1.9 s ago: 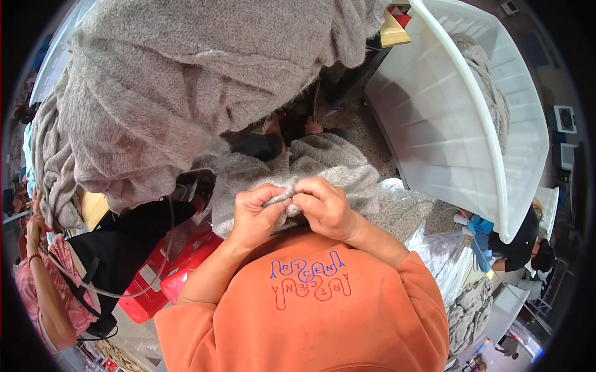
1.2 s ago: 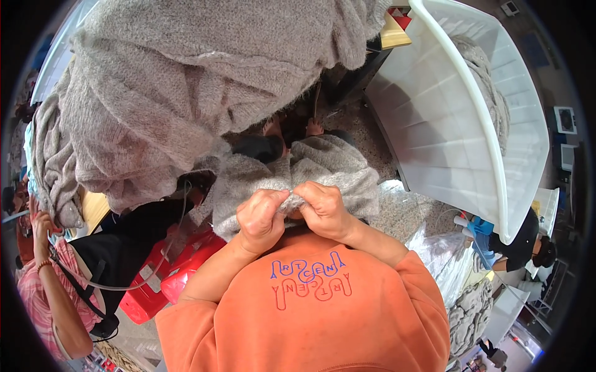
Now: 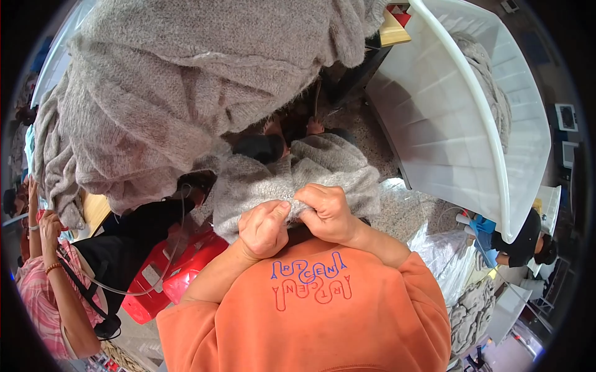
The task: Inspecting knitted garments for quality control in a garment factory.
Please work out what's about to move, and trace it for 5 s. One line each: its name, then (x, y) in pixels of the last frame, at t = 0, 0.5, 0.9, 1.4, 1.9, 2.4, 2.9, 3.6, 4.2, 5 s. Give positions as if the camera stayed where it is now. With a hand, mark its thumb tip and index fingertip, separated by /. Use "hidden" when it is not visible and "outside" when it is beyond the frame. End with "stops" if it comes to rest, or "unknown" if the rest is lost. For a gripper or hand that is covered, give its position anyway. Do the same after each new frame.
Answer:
left hand: (277, 212)/(286, 202) (265, 197)/(268, 189) (281, 201)/(280, 201) (276, 200)/(276, 198) (288, 207)/(286, 209) (248, 187)/(246, 187) (300, 204)/(300, 204) (288, 202)/(292, 199) (282, 201)/(282, 192) (278, 200)/(281, 196)
right hand: (305, 209)/(297, 201) (326, 186)/(323, 175) (300, 198)/(297, 190) (297, 197)/(297, 200) (292, 199)/(292, 198) (333, 196)/(322, 185) (315, 218)/(313, 214) (302, 211)/(300, 203) (300, 201)/(291, 190) (298, 208)/(298, 203)

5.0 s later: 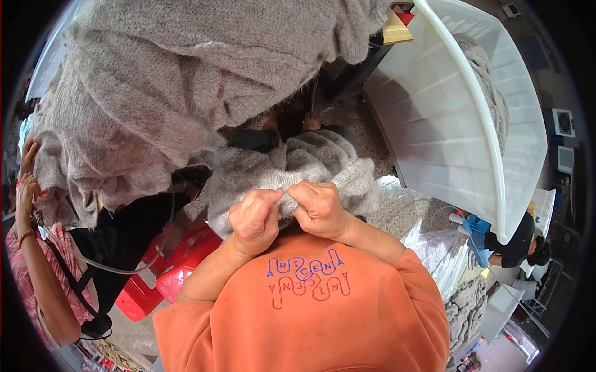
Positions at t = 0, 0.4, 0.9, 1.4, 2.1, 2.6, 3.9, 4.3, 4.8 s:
left hand: (276, 198)/(280, 194) (275, 204)/(278, 199) (270, 197)/(275, 193) (250, 196)/(251, 197) (284, 206)/(278, 208) (251, 186)/(251, 187) (283, 195)/(288, 198) (282, 199)/(283, 196) (280, 199)/(281, 194)
right hand: (296, 205)/(296, 201) (295, 207)/(295, 202) (298, 201)/(295, 193) (309, 204)/(299, 189) (282, 200)/(284, 202) (330, 188)/(333, 176) (302, 210)/(295, 203) (302, 198)/(288, 192) (294, 204)/(286, 195)

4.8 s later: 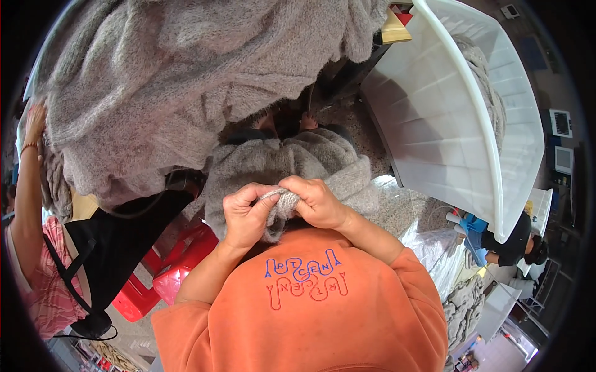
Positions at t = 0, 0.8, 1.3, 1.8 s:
left hand: (277, 197)/(278, 191) (274, 185)/(270, 184) (278, 195)/(278, 193) (275, 207)/(279, 205)
right hand: (291, 201)/(283, 192) (292, 194)/(288, 187) (295, 199)/(290, 201) (308, 184)/(307, 175)

